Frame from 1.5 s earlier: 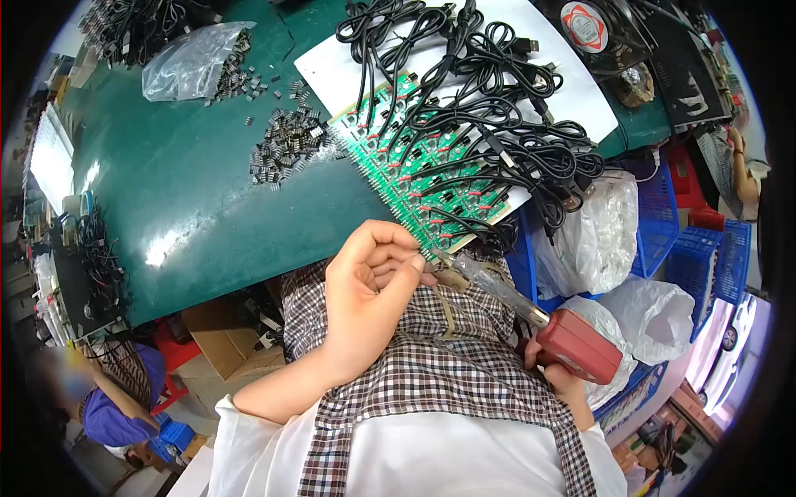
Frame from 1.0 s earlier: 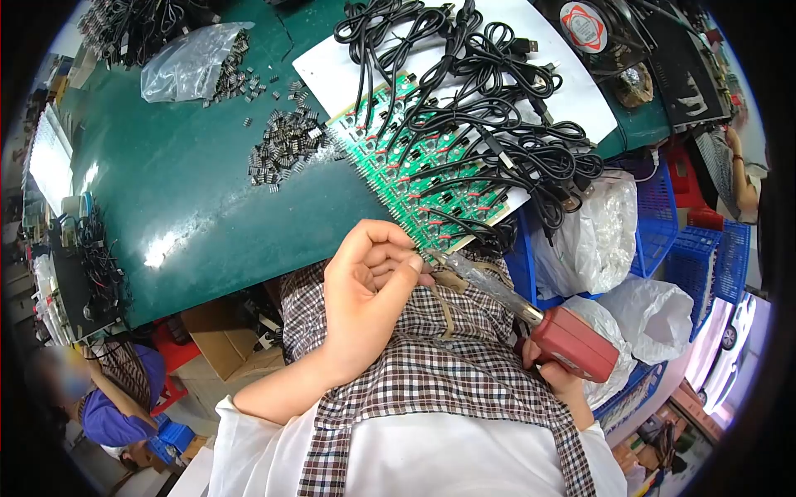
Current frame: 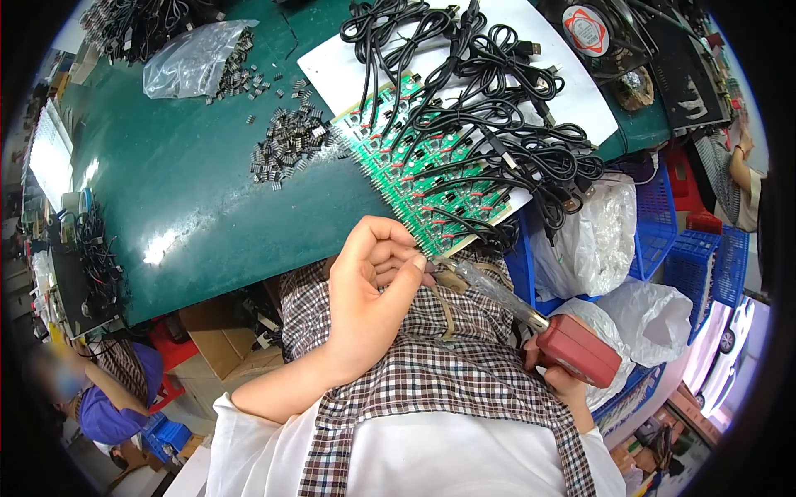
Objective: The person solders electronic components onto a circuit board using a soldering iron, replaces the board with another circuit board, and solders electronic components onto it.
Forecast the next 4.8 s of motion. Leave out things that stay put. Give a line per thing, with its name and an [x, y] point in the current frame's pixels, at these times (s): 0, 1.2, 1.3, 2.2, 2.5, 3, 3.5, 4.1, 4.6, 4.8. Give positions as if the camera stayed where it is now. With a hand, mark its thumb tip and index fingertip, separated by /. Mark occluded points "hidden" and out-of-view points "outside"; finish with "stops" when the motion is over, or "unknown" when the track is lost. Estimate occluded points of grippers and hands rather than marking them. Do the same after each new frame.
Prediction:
red soldering gun: [566, 343] [616, 119] [471, 27] [458, 31] [461, 29] [466, 35] [714, 200] [697, 227] [676, 217] [676, 240]
green circuit board with black cables: [405, 188] [354, 210] [360, 206] [370, 199] [370, 199] [368, 208] [427, 221] [140, 418] hidden hidden
left hand: [419, 259]/[409, 241] [348, 219]/[292, 161] [358, 199]/[346, 164] [361, 205]/[272, 149] [406, 210]/[325, 140] [366, 254]/[355, 216] [426, 269]/[456, 186] [165, 429]/[144, 397] [253, 327]/[243, 310] [276, 195]/[269, 183]
right hand: [533, 376]/[546, 323] [637, 163]/[555, 77] [506, 34]/[427, 14] [499, 35]/[421, 21] [503, 34]/[422, 21] [507, 37]/[429, 21] [736, 241]/[709, 159] [700, 264]/[688, 204] [689, 244]/[667, 184] [682, 276]/[662, 228]

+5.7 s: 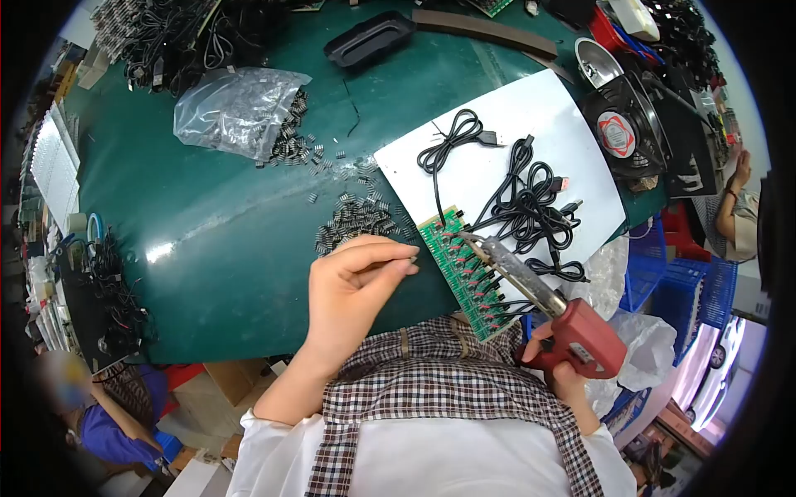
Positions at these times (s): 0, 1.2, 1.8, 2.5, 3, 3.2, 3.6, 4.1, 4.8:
red soldering gun: [576, 331] [551, 327] [554, 334] [551, 332] [556, 340] [558, 338] [563, 337] [558, 338] [553, 340]
small black pin connector: [414, 258] [420, 233] [423, 233] [423, 233] [423, 233] [423, 233] hidden hidden hidden
small black pin connector: hidden hidden hidden hidden [407, 254] [426, 259] [419, 250] [430, 249] [430, 248]
left hand: [403, 263]/[410, 247] [413, 239]/[406, 212] [409, 240]/[399, 212] [407, 256]/[404, 245] [405, 266]/[403, 253] [419, 265]/[422, 251] [411, 258]/[415, 238] [422, 254]/[415, 230] [422, 252]/[413, 227]
right hand: [562, 372]/[542, 321] [518, 360]/[515, 320] [520, 369]/[533, 311] [514, 369]/[529, 313] [518, 373]/[534, 319] [532, 371]/[533, 320] [532, 373]/[529, 324] [527, 374]/[538, 312] [517, 371]/[530, 320]

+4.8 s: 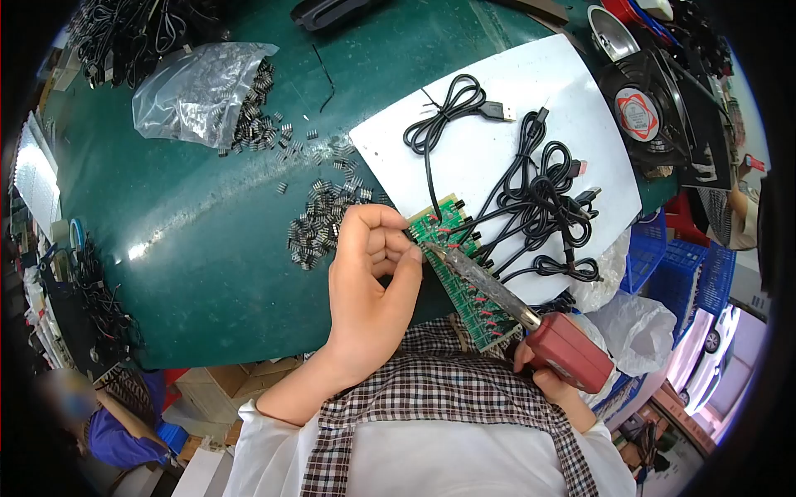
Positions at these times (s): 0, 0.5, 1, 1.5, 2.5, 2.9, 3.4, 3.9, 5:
red soldering gun: [560, 344] [561, 349] [567, 352] [569, 353] [576, 350] [569, 349] [560, 348] [562, 355] [574, 355]
small black pin connector: hidden hidden [347, 233] [398, 274] [428, 273] [429, 263] stops
left hand: [412, 252]/[400, 223] [407, 259]/[391, 227] [341, 243]/[334, 237] [393, 280]/[389, 278] [418, 281]/[421, 264] [420, 268]/[407, 235] [418, 267]/[404, 231] [419, 266]/[402, 228] [368, 260]/[360, 246]
right hand: [520, 377]/[534, 321] [519, 382]/[537, 330] [530, 387]/[540, 330] [540, 386]/[531, 346] [551, 388]/[531, 342] [540, 389]/[539, 329] [519, 383]/[528, 330] [524, 388]/[540, 336] [553, 389]/[533, 344]

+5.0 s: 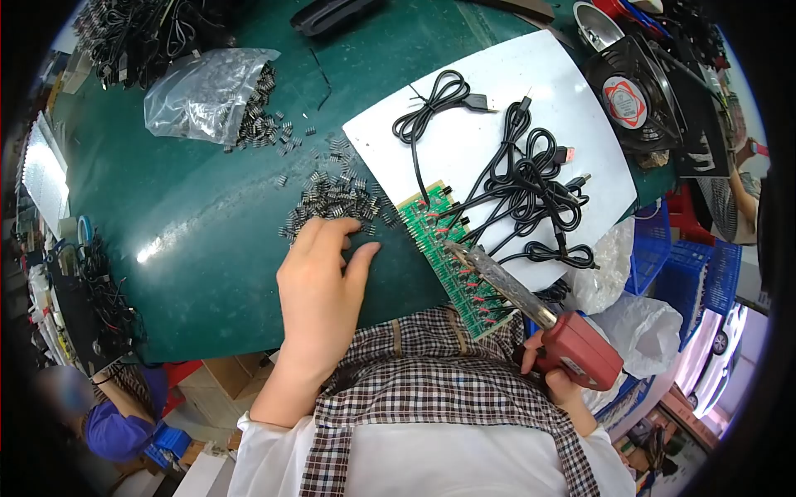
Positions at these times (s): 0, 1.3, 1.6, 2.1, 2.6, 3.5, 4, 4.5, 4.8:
red soldering gun: [572, 344] [574, 346] [574, 346] [568, 345] [561, 344] [558, 346] stops
small black pin connector: hidden [413, 266] [425, 270] [426, 261] stops
left hand: [361, 246]/[353, 232] [410, 272]/[407, 262] [419, 276]/[416, 260] [419, 264]/[403, 253] stops
right hand: [550, 379]/[530, 336] [553, 383]/[532, 340] [547, 385]/[534, 341] [544, 384]/[533, 338] [537, 378]/[528, 336] [525, 383]/[529, 330] stops

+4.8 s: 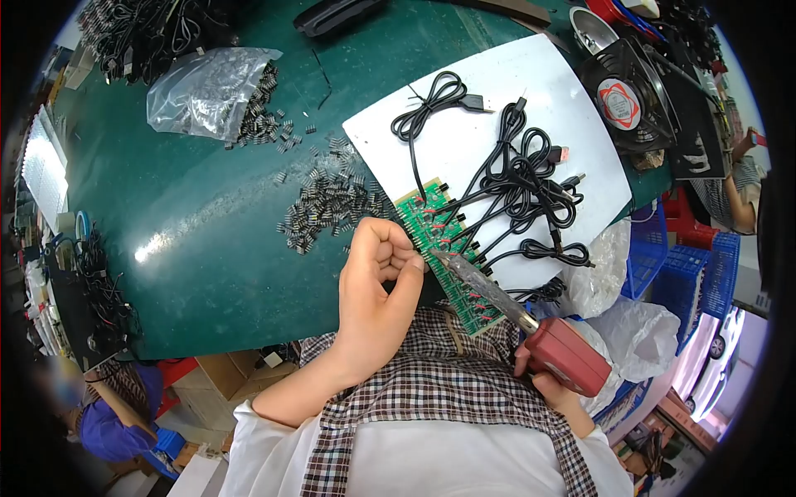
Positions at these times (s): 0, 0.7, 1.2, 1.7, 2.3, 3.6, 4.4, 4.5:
small black pin connector: hidden hidden [355, 235] [382, 273] [430, 284] [432, 273] stops
left hand: [414, 258]/[405, 246] [394, 259]/[376, 229] [346, 247]/[341, 233] [371, 276]/[377, 255] [425, 291]/[433, 272] [426, 274]/[412, 241] [350, 243]/[344, 229] [352, 240]/[346, 227]
right hand: [518, 380]/[534, 328] [518, 383]/[531, 331] [547, 383]/[537, 328] [550, 386]/[531, 341] [554, 387]/[533, 343] [531, 393]/[531, 340] [540, 398]/[533, 351] [542, 397]/[533, 355]

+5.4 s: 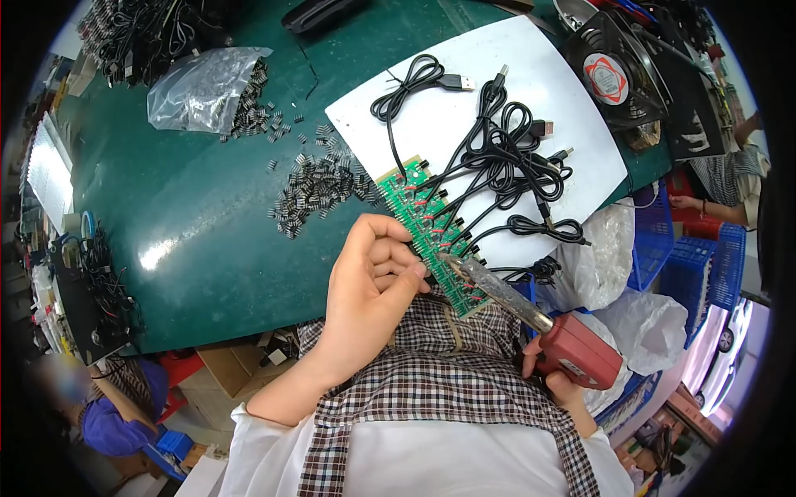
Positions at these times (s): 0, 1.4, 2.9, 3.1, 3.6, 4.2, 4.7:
small black pin connector: hidden hidden hidden hidden [289, 229] [343, 263] [433, 280]
left hand: [421, 265]/[405, 237] [420, 263]/[405, 236] [288, 228]/[280, 221] [288, 232]/[279, 224] [282, 239]/[273, 227] [331, 266]/[330, 251] [424, 277]/[410, 268]
right hand: [553, 378]/[531, 337] [525, 380]/[535, 324] [524, 384]/[540, 329] [529, 387]/[539, 334] [548, 383]/[534, 338] [545, 385]/[536, 342] [544, 390]/[536, 345]

